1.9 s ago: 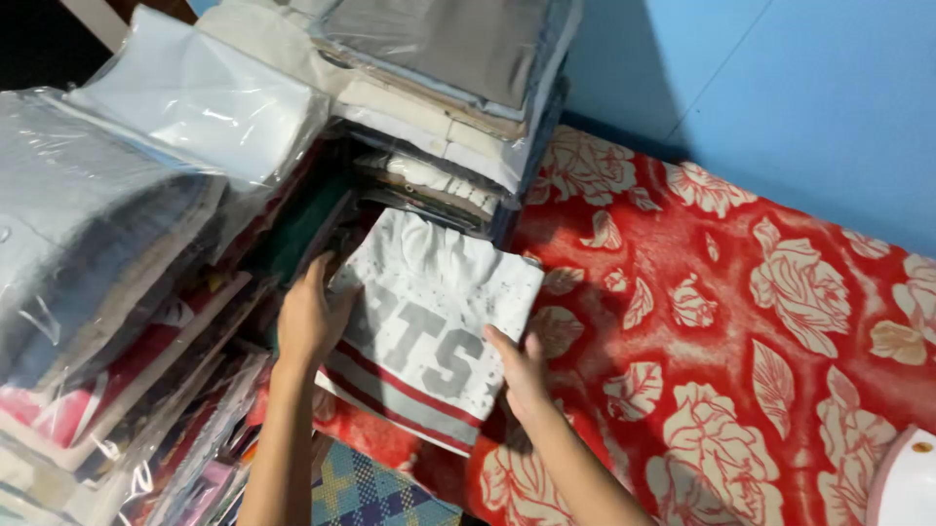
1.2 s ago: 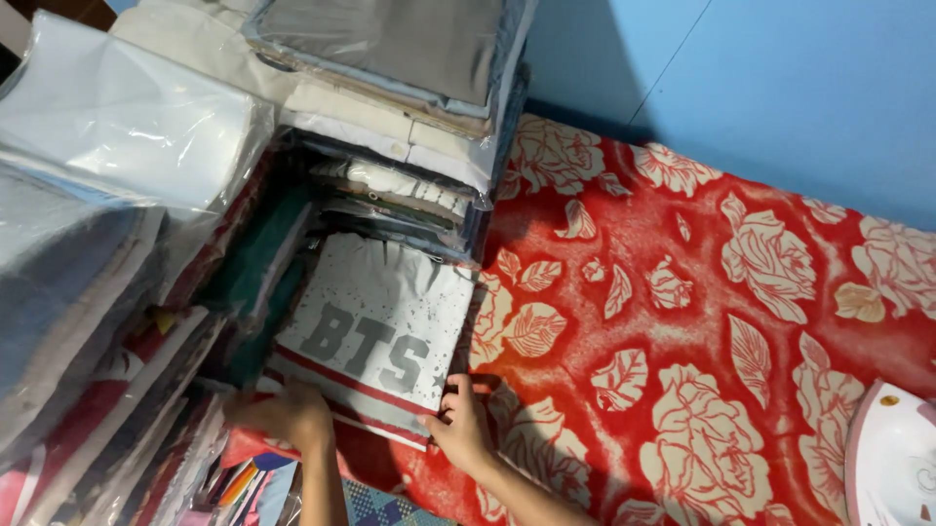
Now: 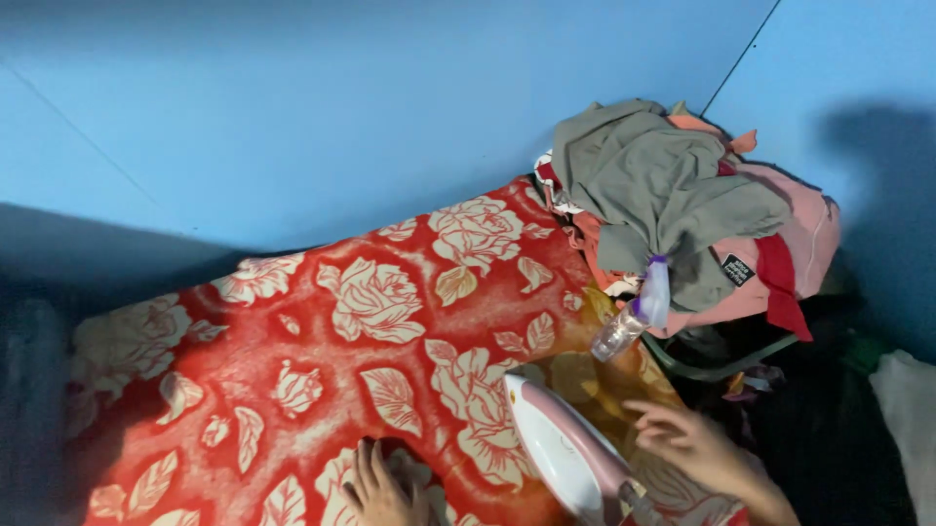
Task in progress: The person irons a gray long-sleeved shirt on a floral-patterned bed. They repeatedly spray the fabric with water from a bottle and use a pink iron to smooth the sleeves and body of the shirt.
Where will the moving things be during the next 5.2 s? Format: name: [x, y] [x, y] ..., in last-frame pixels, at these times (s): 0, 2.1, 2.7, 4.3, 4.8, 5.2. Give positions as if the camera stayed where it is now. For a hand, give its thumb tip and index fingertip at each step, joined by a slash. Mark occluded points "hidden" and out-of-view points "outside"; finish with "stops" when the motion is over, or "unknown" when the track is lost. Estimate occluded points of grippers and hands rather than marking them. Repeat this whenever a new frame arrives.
gray long-sleeved shirt: [655, 193] [451, 152] [418, 278] [447, 416] [426, 257] [85, 41]
left hand: [415, 474]/[375, 444] [424, 353]/[354, 322] [269, 334]/[240, 336] outside [84, 206]/[121, 240] unknown
right hand: [643, 437]/[630, 402] outside [569, 185]/[585, 173] [686, 359]/[695, 296] [634, 52]/[633, 44] unknown

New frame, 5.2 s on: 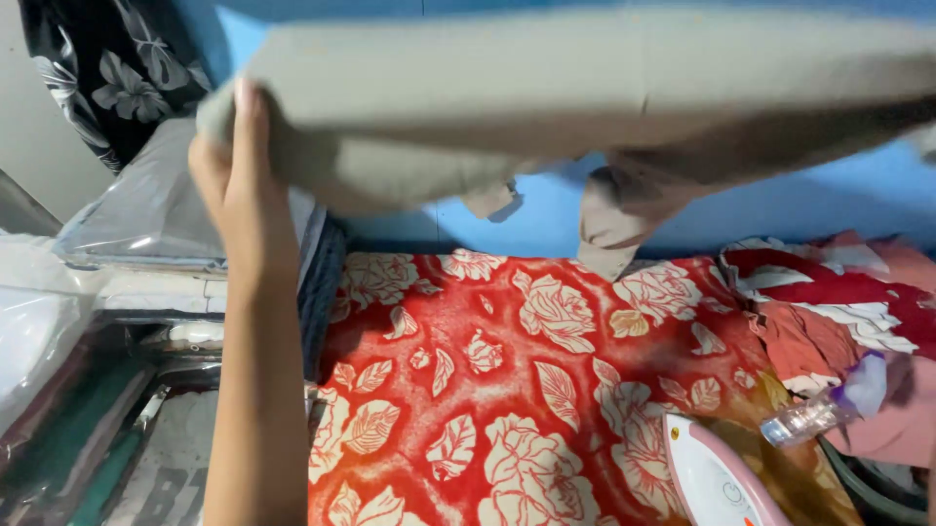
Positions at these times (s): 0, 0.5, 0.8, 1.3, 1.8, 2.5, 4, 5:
gray long-sleeved shirt: [556, 102] [537, 409] [526, 413] [529, 401] [524, 402] [524, 413] [551, 385] [507, 359]
clear spray bottle with purple nozzle: [826, 409] [826, 409] [840, 421] [762, 388] [606, 443] outside hidden [585, 412]
left hand: [247, 90]/[283, 109] [375, 502]/[359, 504] [380, 485]/[364, 496] [375, 487]/[360, 504] [374, 486]/[362, 500] [351, 494]/[350, 508] [282, 471]/[279, 435] [467, 490]/[457, 481]

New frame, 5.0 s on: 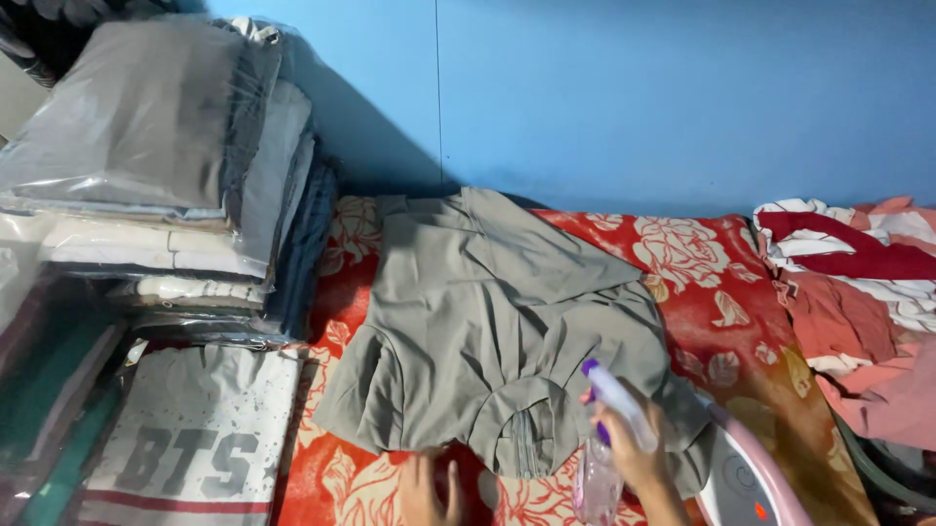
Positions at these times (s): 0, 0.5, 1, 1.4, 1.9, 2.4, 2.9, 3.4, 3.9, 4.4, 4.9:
gray long-sleeved shirt: [505, 336] [501, 327] [476, 325] [472, 342] [467, 334] [461, 331] [458, 317] [384, 175] [421, 323] [424, 331] [429, 329]
clear spray bottle with purple nozzle: [605, 446] [659, 485] outside [593, 489] [793, 365] [820, 377] stops
left hand: [455, 464]/[445, 453] [518, 444]/[502, 445] [319, 349]/[312, 363] [564, 474]/[562, 450] [324, 338]/[319, 350] [424, 434]/[418, 445] [372, 314]/[370, 326] [305, 117]/[305, 116] [402, 442]/[394, 450] [431, 481]/[410, 458] [462, 492]/[464, 486]

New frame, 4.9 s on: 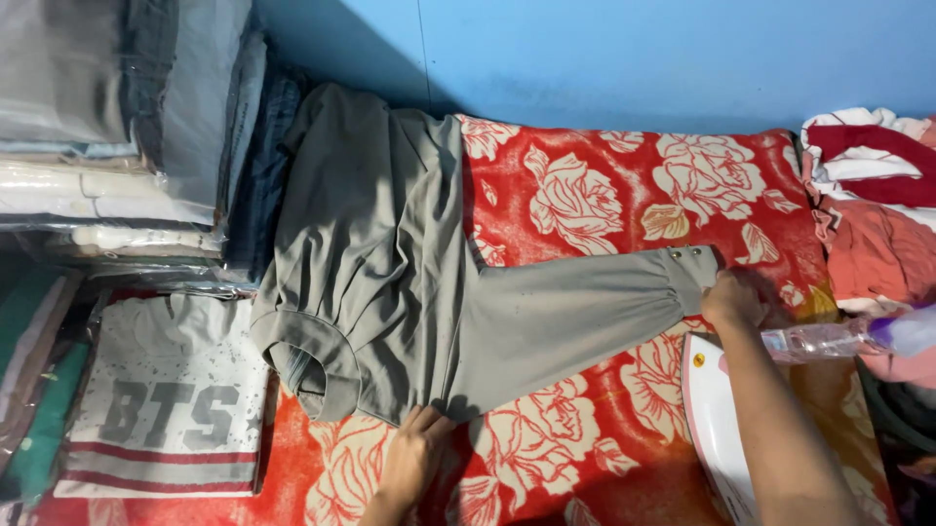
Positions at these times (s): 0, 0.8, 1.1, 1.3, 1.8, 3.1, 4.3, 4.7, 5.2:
gray long-sleeved shirt: [417, 270] [398, 265] stops
pink and white iron: [722, 431] [639, 368] [572, 320] [556, 332] [551, 334] [551, 359] [528, 361] [538, 356] [540, 365]
left hand: [449, 438]/[452, 433] [477, 369]/[478, 332] [477, 388]/[453, 337] [477, 390]/[451, 338] [463, 382]/[441, 338] [414, 380]/[406, 380] [421, 381]/[412, 380] stops
right hand: [706, 290]/[718, 287] [634, 340]/[654, 342] [544, 298]/[576, 304] [534, 319]/[562, 308] [524, 325]/[559, 314] [520, 362]/[559, 350] [493, 364]/[531, 346] [499, 360]/[537, 345] [506, 372]/[542, 354]

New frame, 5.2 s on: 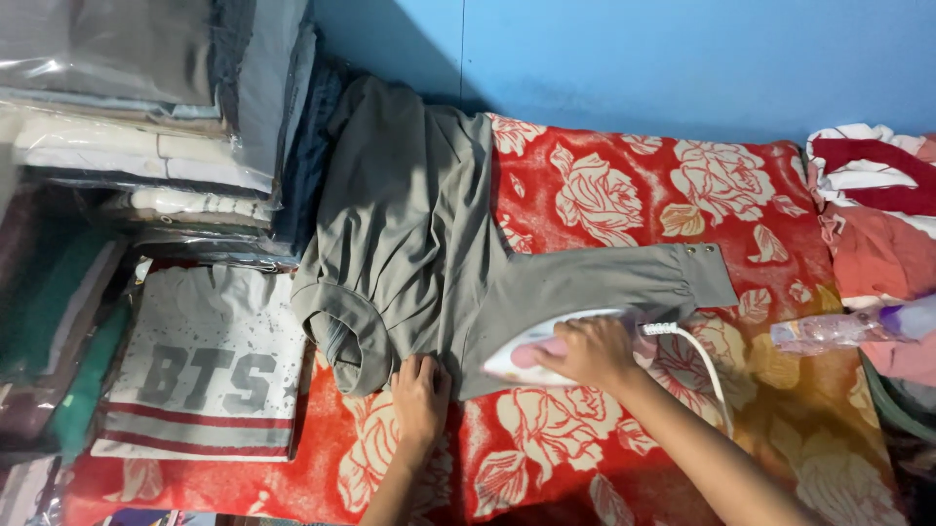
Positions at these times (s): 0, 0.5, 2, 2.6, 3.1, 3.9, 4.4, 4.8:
pink and white iron: [562, 352] [556, 358] [568, 354] [519, 361] [508, 350] [514, 327] [511, 326] [504, 326]
right hand: [529, 358]/[562, 343] [520, 354]/[559, 346] [570, 321]/[589, 314] [524, 323]/[524, 336] [513, 309]/[513, 322] [521, 285]/[519, 300] [516, 285]/[513, 296] [510, 287]/[507, 299]

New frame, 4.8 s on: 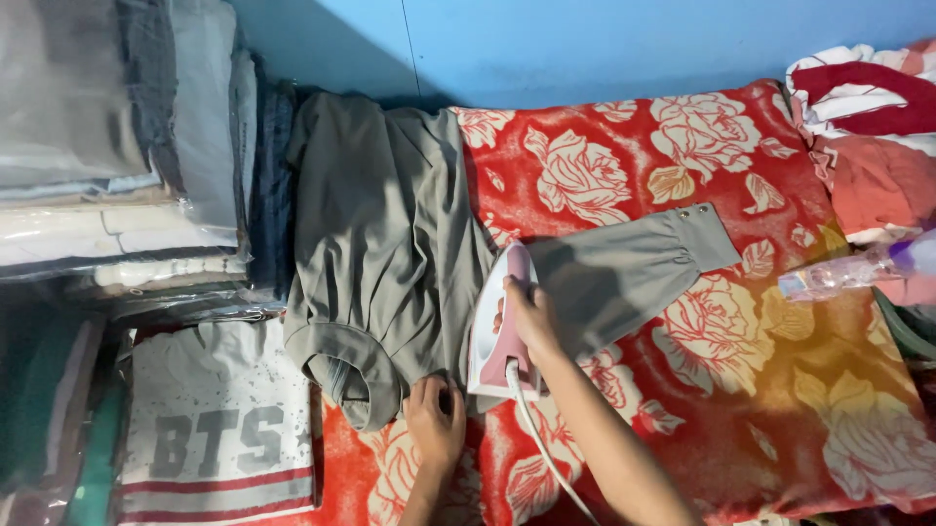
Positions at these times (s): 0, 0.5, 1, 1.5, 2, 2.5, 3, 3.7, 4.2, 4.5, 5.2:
pink and white iron: [507, 324] [527, 313] [559, 320] [581, 330] [592, 340] [624, 334] [613, 315] [609, 329] [587, 336] [573, 325] [584, 336]
left hand: [453, 389]/[448, 395] [454, 380]/[448, 387] [513, 333]/[511, 300] [533, 339]/[518, 303] [533, 323]/[523, 292] [547, 304]/[533, 269] [546, 305]/[532, 270] [539, 300]/[526, 269] [523, 311]/[512, 282] [521, 309]/[510, 283] [518, 319]/[511, 286]
right hand: [507, 283]/[506, 296] [524, 275]/[525, 290] [560, 288]/[572, 268] [578, 298]/[585, 271] [589, 308]/[592, 277] [621, 300]/[630, 274] [612, 285]/[616, 259] [604, 294]/[601, 264] [582, 300]/[580, 270] [567, 287]/[565, 262] [593, 298]/[609, 283]

